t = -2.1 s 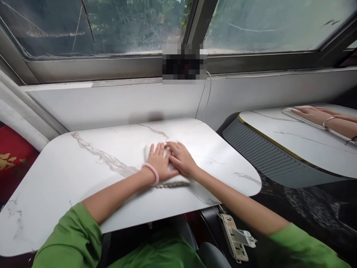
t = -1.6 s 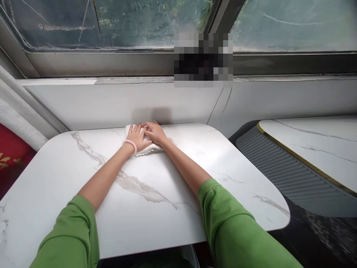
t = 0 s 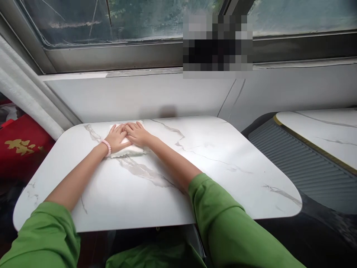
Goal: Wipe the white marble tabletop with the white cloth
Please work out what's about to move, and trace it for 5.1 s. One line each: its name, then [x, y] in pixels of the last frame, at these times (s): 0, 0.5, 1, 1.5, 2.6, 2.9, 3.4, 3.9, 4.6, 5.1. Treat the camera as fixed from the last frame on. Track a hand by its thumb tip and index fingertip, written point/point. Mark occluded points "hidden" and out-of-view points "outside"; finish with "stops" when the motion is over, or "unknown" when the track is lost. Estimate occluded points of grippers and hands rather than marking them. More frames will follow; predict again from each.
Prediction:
folded white cloth: [127, 141] [126, 130] [126, 146] [117, 193] [99, 134] [98, 135] [84, 175] [55, 197] [82, 141] [81, 143]
left hand: [133, 142]/[132, 129] [132, 135]/[130, 121] [133, 148]/[129, 133] [130, 208]/[125, 170] [96, 126]/[101, 122] [96, 128]/[99, 122] [80, 166]/[85, 153] [39, 193]/[46, 177] [78, 136]/[82, 129] [75, 137]/[80, 129]
right hand: [128, 135]/[123, 131] [125, 125]/[123, 122] [125, 138]/[121, 134] [114, 187]/[112, 173] [98, 125]/[95, 123] [98, 125]/[98, 125] [83, 161]/[83, 157] [36, 200]/[45, 177] [79, 137]/[80, 130] [77, 138]/[78, 130]

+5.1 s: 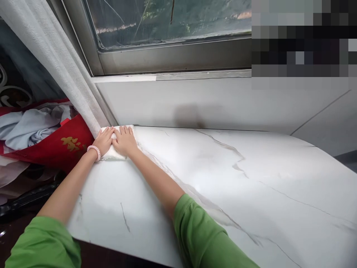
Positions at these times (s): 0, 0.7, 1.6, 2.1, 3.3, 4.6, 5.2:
folded white cloth: [116, 144] [107, 209] [142, 148] [156, 235] [191, 173] [215, 140] [313, 249]
left hand: [112, 138]/[116, 129] [97, 200]/[102, 179] [137, 140]/[139, 131] [151, 221]/[149, 195] [191, 164]/[187, 148] [217, 134]/[214, 126] [327, 242]/[300, 202]
right hand: [114, 139]/[115, 130] [101, 206]/[102, 184] [142, 142]/[140, 133] [156, 228]/[148, 200] [196, 165]/[187, 153] [224, 135]/[213, 128] [334, 246]/[306, 218]

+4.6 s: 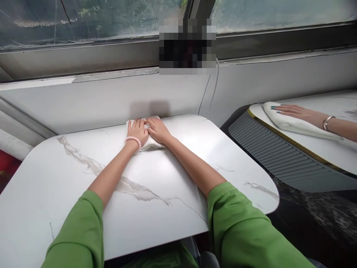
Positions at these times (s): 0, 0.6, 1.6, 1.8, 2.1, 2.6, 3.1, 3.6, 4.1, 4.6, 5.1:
folded white cloth: [146, 134] [194, 195] [170, 130] [167, 128] [177, 142] [249, 188] [228, 166] [197, 127] [198, 134] [231, 186] [222, 186]
left hand: [145, 129]/[144, 122] [198, 187]/[189, 165] [170, 126]/[170, 118] [168, 122]/[167, 115] [180, 134]/[176, 124] [260, 184]/[243, 161] [234, 161]/[222, 144] [197, 122]/[193, 114] [199, 128]/[194, 119] [239, 178]/[226, 157] [228, 178]/[218, 157]
right hand: [149, 128]/[143, 124] [199, 188]/[189, 176] [173, 126]/[166, 122] [172, 122]/[166, 119] [182, 134]/[174, 126] [257, 181]/[242, 165] [230, 157]/[219, 146] [198, 120]/[191, 117] [200, 127]/[195, 124] [235, 179]/[225, 162] [226, 176]/[215, 164]

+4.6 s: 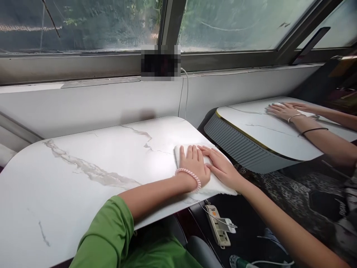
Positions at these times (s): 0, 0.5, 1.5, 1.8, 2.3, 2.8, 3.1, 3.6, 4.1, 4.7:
folded white cloth: [202, 171] [196, 172] [156, 132] [163, 151] [174, 184] [153, 159] [139, 135] [139, 137] [146, 183] [129, 178]
left hand: [207, 164]/[198, 149] [199, 165]/[192, 149] [155, 127]/[153, 121] [164, 145]/[161, 135] [179, 179]/[173, 162] [154, 152]/[152, 140] [138, 130]/[138, 125] [138, 133]/[136, 126] [146, 176]/[143, 160] [127, 170]/[126, 156]
right hand: [204, 164]/[196, 152] [198, 163]/[190, 154] [158, 127]/[152, 123] [165, 145]/[159, 139] [179, 178]/[170, 168] [156, 151]/[150, 145] [141, 130]/[136, 128] [140, 133]/[135, 129] [148, 176]/[141, 165] [130, 170]/[125, 163]

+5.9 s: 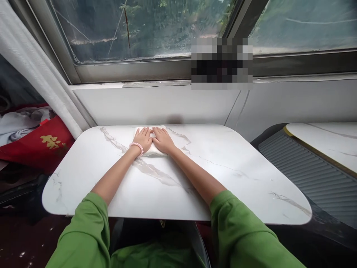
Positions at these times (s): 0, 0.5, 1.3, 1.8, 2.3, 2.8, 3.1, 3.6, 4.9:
folded white cloth: [151, 144] [151, 192] [137, 150] [136, 135] [135, 137] [135, 177] [127, 198] [114, 156] [72, 198]
left hand: [150, 137]/[150, 131] [151, 184]/[151, 168] [134, 141]/[137, 135] [133, 128]/[136, 125] [134, 132]/[136, 127] [131, 167]/[134, 156] [123, 189]/[125, 173] [111, 149]/[114, 140] [61, 198]/[67, 177]
right hand: [154, 138]/[150, 133] [153, 185]/[148, 173] [138, 141]/[135, 139] [137, 128]/[134, 127] [137, 132]/[134, 130] [134, 168]/[132, 158] [125, 190]/[122, 178] [113, 148]/[111, 144] [62, 197]/[63, 181]

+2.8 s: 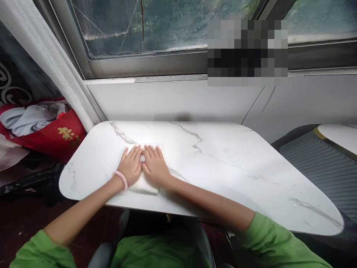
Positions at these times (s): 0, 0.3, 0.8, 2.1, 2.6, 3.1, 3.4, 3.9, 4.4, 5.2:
folded white cloth: [143, 170] [136, 190] [123, 150] [85, 185] [101, 144] [105, 136] [93, 160] [90, 179] [122, 132] [128, 148]
left hand: [140, 160]/[143, 150] [132, 181]/[134, 166] [120, 142]/[124, 134] [75, 184]/[81, 165] [99, 138]/[103, 132] [104, 132]/[108, 126] [90, 154]/[94, 144] [86, 173]/[90, 158] [121, 125]/[125, 121] [127, 141]/[130, 134]
right hand: [143, 161]/[141, 152] [134, 181]/[131, 170] [123, 142]/[120, 137] [77, 183]/[77, 169] [101, 138]/[99, 134] [105, 132]/[105, 126] [90, 156]/[92, 146] [87, 173]/[88, 160] [123, 126]/[121, 122] [130, 140]/[127, 136]

